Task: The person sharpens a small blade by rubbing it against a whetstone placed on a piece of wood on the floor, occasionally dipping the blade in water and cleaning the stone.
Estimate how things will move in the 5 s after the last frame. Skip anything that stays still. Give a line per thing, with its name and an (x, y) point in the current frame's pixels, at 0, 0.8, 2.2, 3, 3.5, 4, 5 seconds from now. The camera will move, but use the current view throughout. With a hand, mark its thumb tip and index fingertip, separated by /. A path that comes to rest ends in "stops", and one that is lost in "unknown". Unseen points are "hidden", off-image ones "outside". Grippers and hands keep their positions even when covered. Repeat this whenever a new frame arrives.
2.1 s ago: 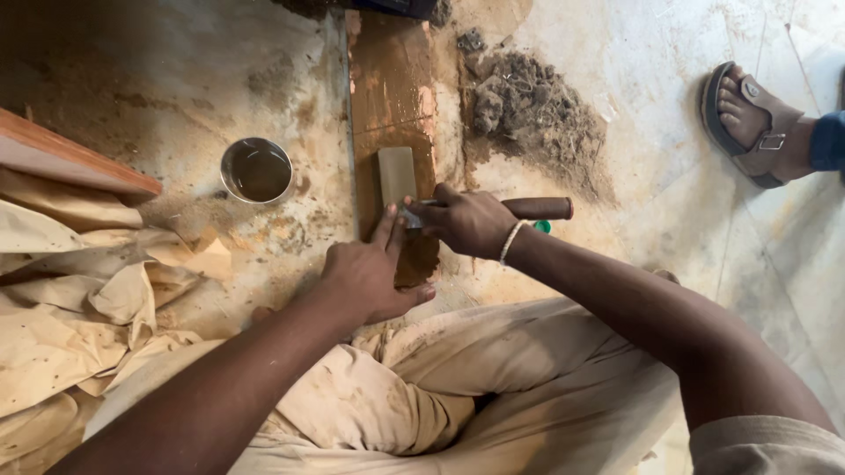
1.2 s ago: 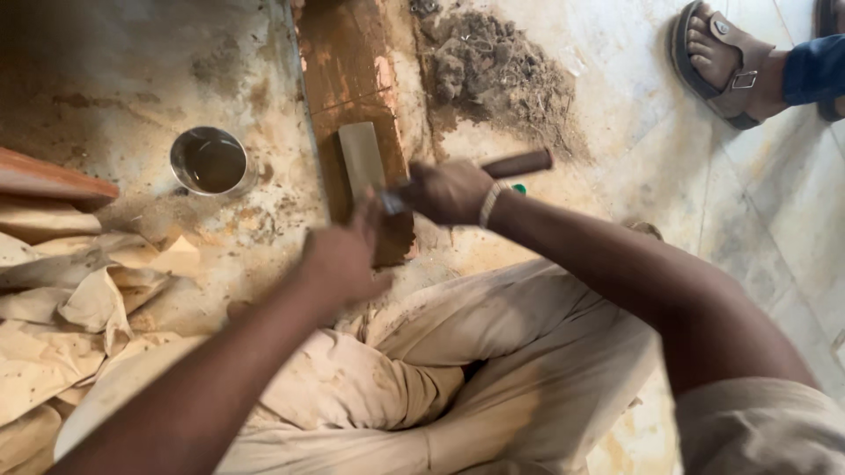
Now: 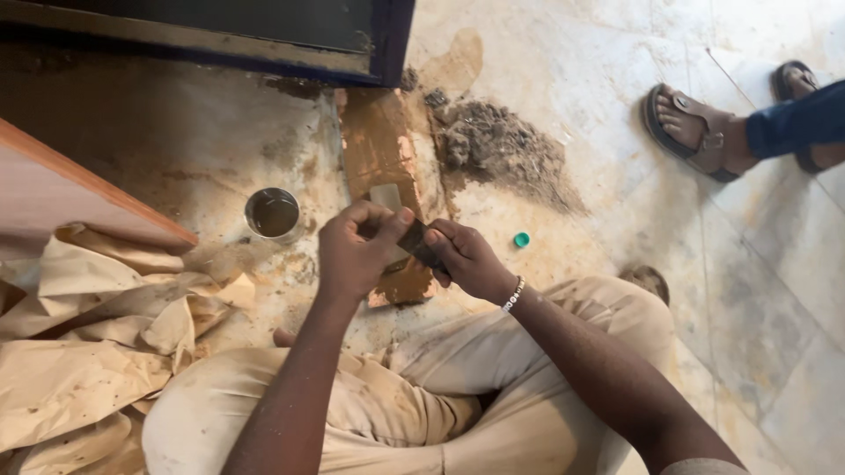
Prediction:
left hand: (402, 210)/(394, 223) (405, 215)/(400, 220) (407, 206)/(403, 213) (415, 207)/(399, 223) (407, 209)/(406, 215) (416, 214)/(408, 211) (404, 225)/(404, 199)

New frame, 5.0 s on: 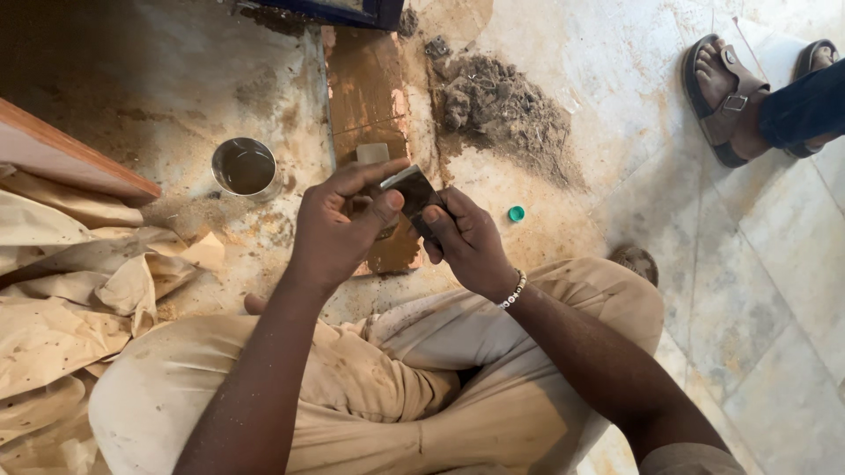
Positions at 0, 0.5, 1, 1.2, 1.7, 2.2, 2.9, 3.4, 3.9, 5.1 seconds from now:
chisel with brown wooden handle: (433, 220) (430, 225) (431, 221) (431, 223) (428, 224) (351, 150) (304, 114) (449, 213) (464, 170) (466, 198)
left hand: (401, 196)/(403, 164) (402, 199)/(409, 166) (399, 203)/(405, 166) (399, 206)/(405, 166) (398, 199)/(396, 179) (200, 95)/(105, 35) (114, 77)/(97, 46) (287, 254)/(240, 165) (393, 238)/(376, 177) (413, 281)/(378, 209)
right hand: (430, 206)/(426, 221) (429, 211)/(424, 226) (432, 208)/(427, 222) (432, 209)/(429, 224) (424, 213)/(423, 225) (351, 147)/(351, 129) (258, 144)/(277, 144) (430, 210)/(431, 202) (424, 181)/(406, 159) (408, 209)/(386, 195)

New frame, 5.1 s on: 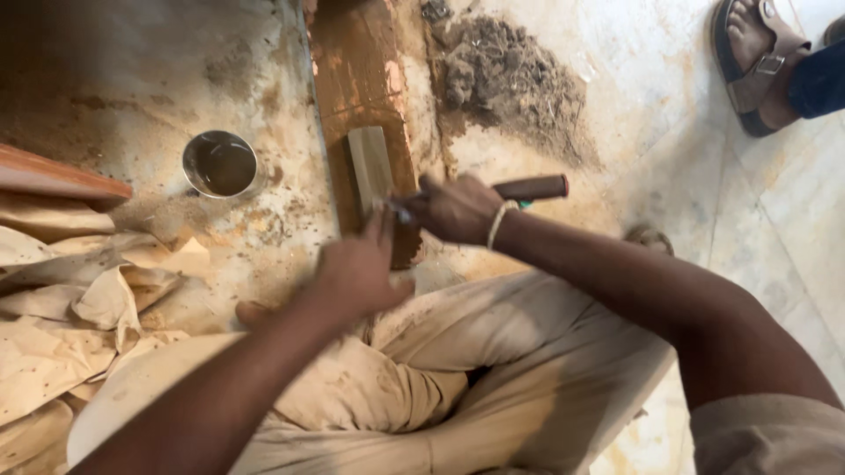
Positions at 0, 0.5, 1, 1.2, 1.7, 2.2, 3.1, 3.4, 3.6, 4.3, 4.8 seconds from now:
chisel with brown wooden handle: (473, 197) (469, 184) (468, 177) (455, 112) (461, 126) (479, 138) (491, 175) (479, 121) (478, 138) (481, 147) (488, 118)
left hand: (414, 288)/(376, 207) (416, 269)/(378, 196) (415, 273)/(378, 190) (410, 207)/(360, 131) (412, 215)/(368, 140) (419, 229)/(383, 146) (422, 263)/(391, 180) (412, 212)/(377, 128) (416, 220)/(379, 133) (410, 237)/(376, 151) (411, 216)/(384, 131)
right hand: (408, 207)/(384, 191) (404, 207)/(383, 181) (403, 200)/(376, 179) (383, 145)/(370, 120) (393, 152)/(375, 123) (405, 162)/(396, 153) (420, 202)/(398, 174) (404, 149)/(386, 119) (403, 156)/(385, 129) (407, 169)/(391, 150) (406, 138)/(390, 111)

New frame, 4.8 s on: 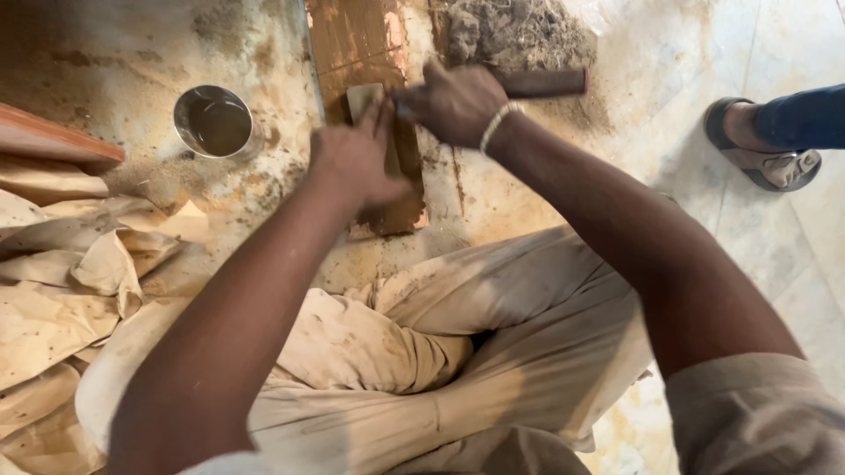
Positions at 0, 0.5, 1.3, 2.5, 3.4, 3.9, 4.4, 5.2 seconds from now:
chisel with brown wooden handle: (486, 91) (484, 83) (489, 146) (475, 141) (475, 155) (467, 152) (468, 137) (456, 86)
left hand: (409, 194)/(381, 107) (406, 190)/(379, 99) (406, 248)/(390, 161) (407, 241)/(373, 158) (398, 255)/(369, 164) (400, 259)/(367, 169) (394, 255)/(368, 161) (393, 187)/(353, 103)
right hand: (403, 114)/(386, 86) (404, 120)/(379, 85) (417, 183)/(392, 157) (401, 169)/(379, 153) (406, 170)/(373, 158) (399, 179)/(372, 168) (394, 165)/(368, 158) (390, 116)/(363, 100)

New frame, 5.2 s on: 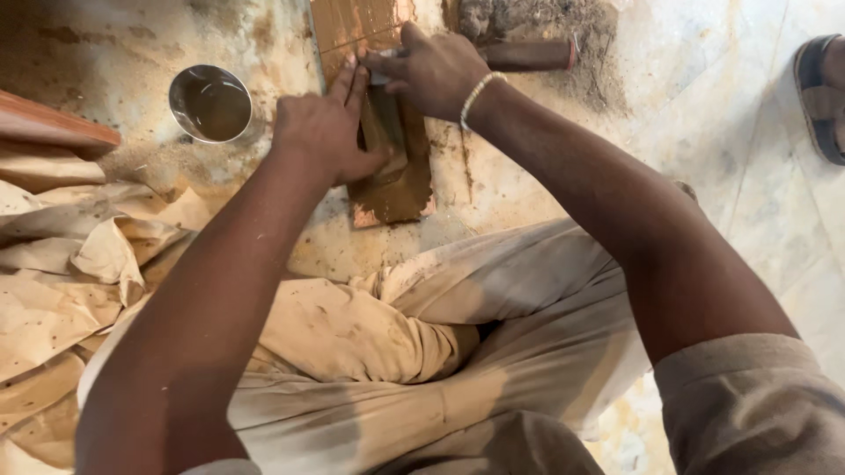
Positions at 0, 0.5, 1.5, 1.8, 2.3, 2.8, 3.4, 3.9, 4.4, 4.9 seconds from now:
chisel with brown wooden handle: (470, 62) (492, 67) (507, 73) (505, 131) (480, 85) (489, 37) (496, 45) (496, 51) (506, 39) (513, 39)
left hand: (398, 173)/(357, 77) (406, 182)/(377, 74) (414, 186)/(389, 86) (411, 236)/(388, 139) (394, 192)/(361, 89) (389, 162)/(369, 53) (389, 157)/(373, 51) (391, 160)/(378, 63) (391, 149)/(381, 35) (387, 143)/(375, 33)
right hand: (397, 93)/(368, 73) (408, 91)/(390, 68) (412, 109)/(399, 89) (423, 137)/(444, 112) (389, 99)/(392, 88) (401, 72)/(378, 45) (401, 72)/(380, 39) (404, 73)/(382, 49) (406, 65)/(392, 36) (408, 44)/(409, 34)

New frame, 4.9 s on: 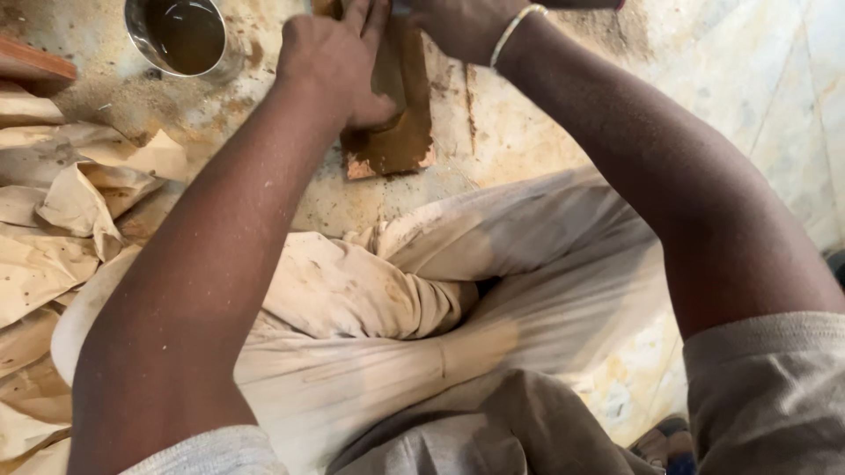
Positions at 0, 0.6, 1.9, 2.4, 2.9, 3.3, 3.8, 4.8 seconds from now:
chisel with brown wooden handle: (508, 3) (444, 127) (443, 116) (448, 121) (445, 118) (443, 119) (445, 123) (395, 50)
left hand: (386, 116)/(370, 6) (363, 74)/(358, 60) (391, 45)/(394, 45) (389, 63)/(384, 27) (395, 84)/(392, 30) (402, 91)/(389, 45) (390, 81)/(382, 43) (292, 7)/outside
right hand: (404, 14)/(404, 5) (429, 106)/(422, 132) (434, 73)/(421, 105) (442, 69)/(426, 104) (441, 67)/(428, 103) (436, 70)/(423, 107) (436, 77)/(420, 109) (391, 43)/(403, 60)

